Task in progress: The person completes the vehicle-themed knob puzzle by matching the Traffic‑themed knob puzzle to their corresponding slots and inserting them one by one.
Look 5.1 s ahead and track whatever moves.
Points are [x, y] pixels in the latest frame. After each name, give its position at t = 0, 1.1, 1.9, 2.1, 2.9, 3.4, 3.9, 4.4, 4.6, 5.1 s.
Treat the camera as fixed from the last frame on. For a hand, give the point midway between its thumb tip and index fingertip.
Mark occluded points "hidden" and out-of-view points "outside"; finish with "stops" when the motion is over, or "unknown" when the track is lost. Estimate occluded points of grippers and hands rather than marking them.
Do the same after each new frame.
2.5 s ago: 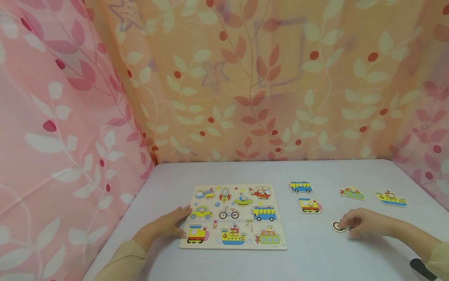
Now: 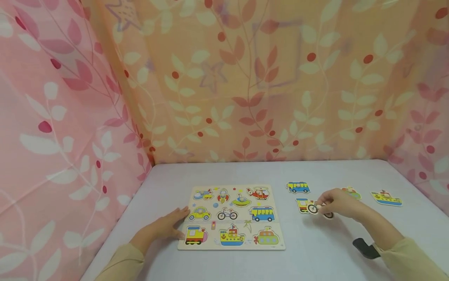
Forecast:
bicycle puzzle piece: [321, 210] [287, 209] [267, 211] [262, 212] [247, 212] [238, 214] [229, 214] stops
right hand: [318, 211] [284, 210] [264, 212] [260, 212] [244, 214] [235, 215] [228, 215] [225, 215] stops

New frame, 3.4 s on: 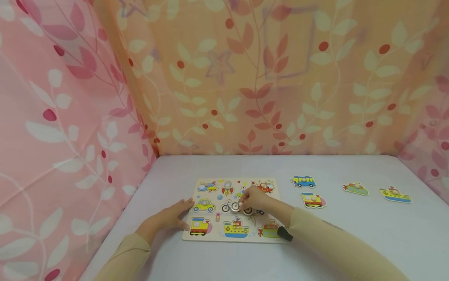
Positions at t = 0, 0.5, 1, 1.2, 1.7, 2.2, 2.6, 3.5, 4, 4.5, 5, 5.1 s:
bicycle puzzle piece: [242, 208] [234, 207] stops
right hand: [239, 208] [232, 209] [229, 208] [228, 208] [228, 207] [250, 197] [268, 192] [299, 178] [305, 179] [304, 182] stops

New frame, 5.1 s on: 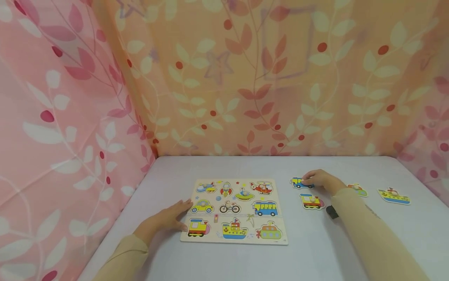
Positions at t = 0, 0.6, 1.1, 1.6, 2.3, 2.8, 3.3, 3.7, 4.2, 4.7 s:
blue bus puzzle piece: [302, 183] [303, 182] [304, 181] [298, 187] [288, 195] [281, 198] [274, 204] [269, 207] [266, 207] [265, 207]
right hand: [304, 184] [305, 182] [304, 181] [297, 188] [287, 195] [279, 199] [272, 205] [267, 206] [264, 207] [263, 208]

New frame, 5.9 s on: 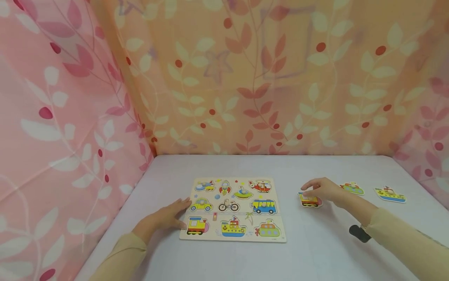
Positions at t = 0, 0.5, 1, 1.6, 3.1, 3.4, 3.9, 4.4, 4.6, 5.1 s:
train puzzle piece: [309, 200] [310, 200] [310, 200] [310, 200] [291, 200] [283, 202] [271, 205] [256, 206] [250, 207] [236, 215]
right hand: [302, 193] [308, 201] [309, 200] [309, 201] [287, 202] [280, 204] [268, 206] [253, 208] [247, 209] [232, 216]

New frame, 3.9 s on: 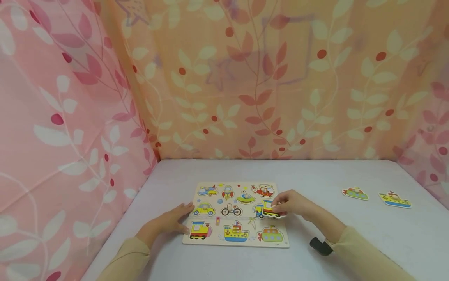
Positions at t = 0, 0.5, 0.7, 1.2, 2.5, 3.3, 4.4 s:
train puzzle piece: [274, 209] [259, 210] [253, 211] [238, 219] [217, 223] [200, 229] [200, 230]
right hand: [270, 210] [256, 212] [250, 213] [235, 220] [212, 225] [197, 232] [250, 211]

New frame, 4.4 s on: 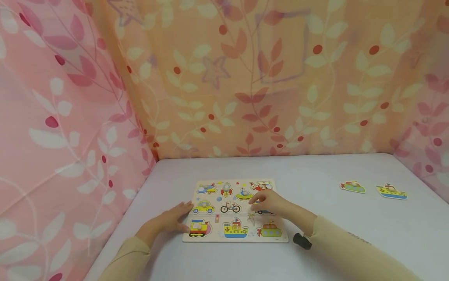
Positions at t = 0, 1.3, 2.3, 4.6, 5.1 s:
right hand: [249, 208] [328, 192] [375, 183] unknown

